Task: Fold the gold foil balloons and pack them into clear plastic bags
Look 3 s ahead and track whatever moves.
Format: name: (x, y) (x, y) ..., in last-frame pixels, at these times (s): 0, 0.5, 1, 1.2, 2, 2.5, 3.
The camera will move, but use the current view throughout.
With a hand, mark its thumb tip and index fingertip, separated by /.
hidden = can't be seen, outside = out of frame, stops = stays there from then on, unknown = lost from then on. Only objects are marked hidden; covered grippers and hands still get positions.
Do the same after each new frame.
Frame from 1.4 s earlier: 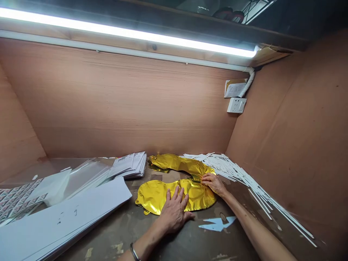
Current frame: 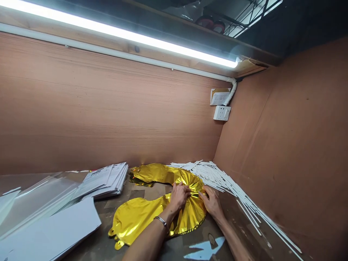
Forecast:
gold foil balloon: (185, 207) (187, 205) (188, 204) (188, 204) (156, 179) (106, 96) (169, 223)
left hand: (190, 192)/(191, 197) (185, 191)/(188, 193) (192, 189)/(191, 183) (190, 185)/(193, 188) (152, 143)/(151, 149) outside/(74, 25) (173, 166)/(173, 172)
right hand: (201, 193)/(201, 189) (201, 188)/(203, 190) (199, 181)/(201, 183) (193, 175)/(195, 174) (192, 199)/(188, 191) (189, 212)/(186, 198) (170, 163)/(173, 142)

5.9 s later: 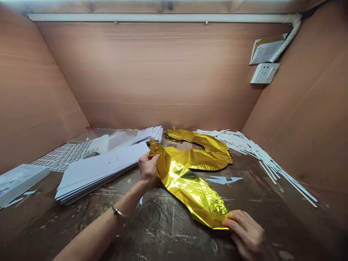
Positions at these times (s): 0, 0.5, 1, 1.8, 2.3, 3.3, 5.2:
gold foil balloon: (189, 190) (195, 192) (178, 194) (183, 196) (186, 189) (193, 188) (178, 189)
white printed packaging card: (103, 167) (103, 167) (103, 167) (103, 167) (103, 167) (103, 167) (121, 163)
left hand: (163, 155)/(161, 155) (209, 214)/(203, 212) (197, 222)/(193, 213) (193, 229)/(185, 221) (184, 225)/(188, 203) (185, 198)/(190, 189) (109, 182)/(119, 175)
right hand: (233, 226)/(223, 226) (231, 225)/(220, 222) (173, 194)/(175, 192) (170, 189)/(170, 181) (193, 226)/(181, 215) (204, 194)/(201, 187) (188, 183)/(192, 194)

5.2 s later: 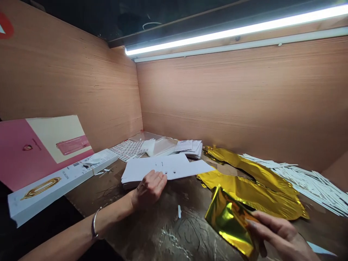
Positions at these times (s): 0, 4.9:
white printed packaging card: (171, 168) (236, 183)
clear plastic bag: (163, 146) (201, 165)
left hand: (161, 183)/(168, 179) (200, 172)/(202, 166)
right hand: (247, 219)/(251, 237) (243, 187)/(234, 186)

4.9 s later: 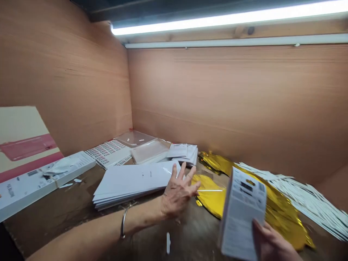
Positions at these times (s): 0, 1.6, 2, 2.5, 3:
white printed packaging card: (244, 214) outside outside outside outside
clear plastic bag: (198, 183) hidden (194, 195) (237, 210) outside
right hand: (253, 220)/(238, 213) outside outside outside/(260, 250) outside

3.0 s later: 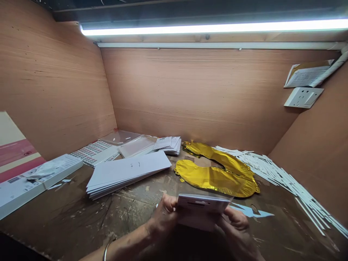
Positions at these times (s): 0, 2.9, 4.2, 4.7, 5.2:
white printed packaging card: (200, 210) (195, 181) (182, 195) (183, 196) (185, 199)
clear plastic bag: (202, 203) (195, 181) (183, 201) (184, 202) (186, 205)
white plastic straw: hidden (286, 179) (198, 214) (207, 222) hidden
left hand: (192, 213)/(196, 213) (192, 184)/(189, 187) (194, 207)/(192, 192) (194, 209)/(192, 191) (187, 221)/(194, 205)
right hand: (212, 214)/(208, 212) (288, 177)/(288, 182) (206, 221)/(201, 221) (214, 245)/(215, 253) unknown

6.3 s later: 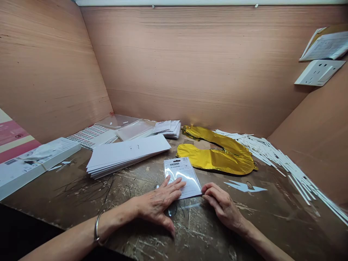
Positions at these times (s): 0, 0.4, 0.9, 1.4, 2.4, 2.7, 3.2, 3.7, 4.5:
gold foil balloon: (224, 162) (224, 162) (224, 162) (224, 162) (224, 162) (224, 162) (223, 159) (227, 158) (213, 145)
white printed packaging card: (182, 178) (180, 180) (179, 184) (180, 181) (161, 121) (170, 121) (165, 122) stops
clear plastic bag: (183, 183) (182, 184) (179, 185) (180, 183) (161, 121) (170, 121) (165, 122) stops
left hand: (174, 236)/(186, 197) (171, 243)/(183, 204) (170, 205)/(173, 211) (165, 194)/(163, 198) (156, 122)/(153, 122) (174, 121)/(174, 123) (229, 145)/(229, 147) (232, 146)/(231, 150) (218, 121)/(216, 124)
right hand: (208, 196)/(206, 201) (212, 201)/(202, 202) (200, 193)/(205, 201) (195, 190)/(199, 180) (225, 142)/(225, 138) (235, 153)/(233, 154) (238, 143)/(238, 145) (242, 144)/(245, 148) (246, 148)/(250, 153)

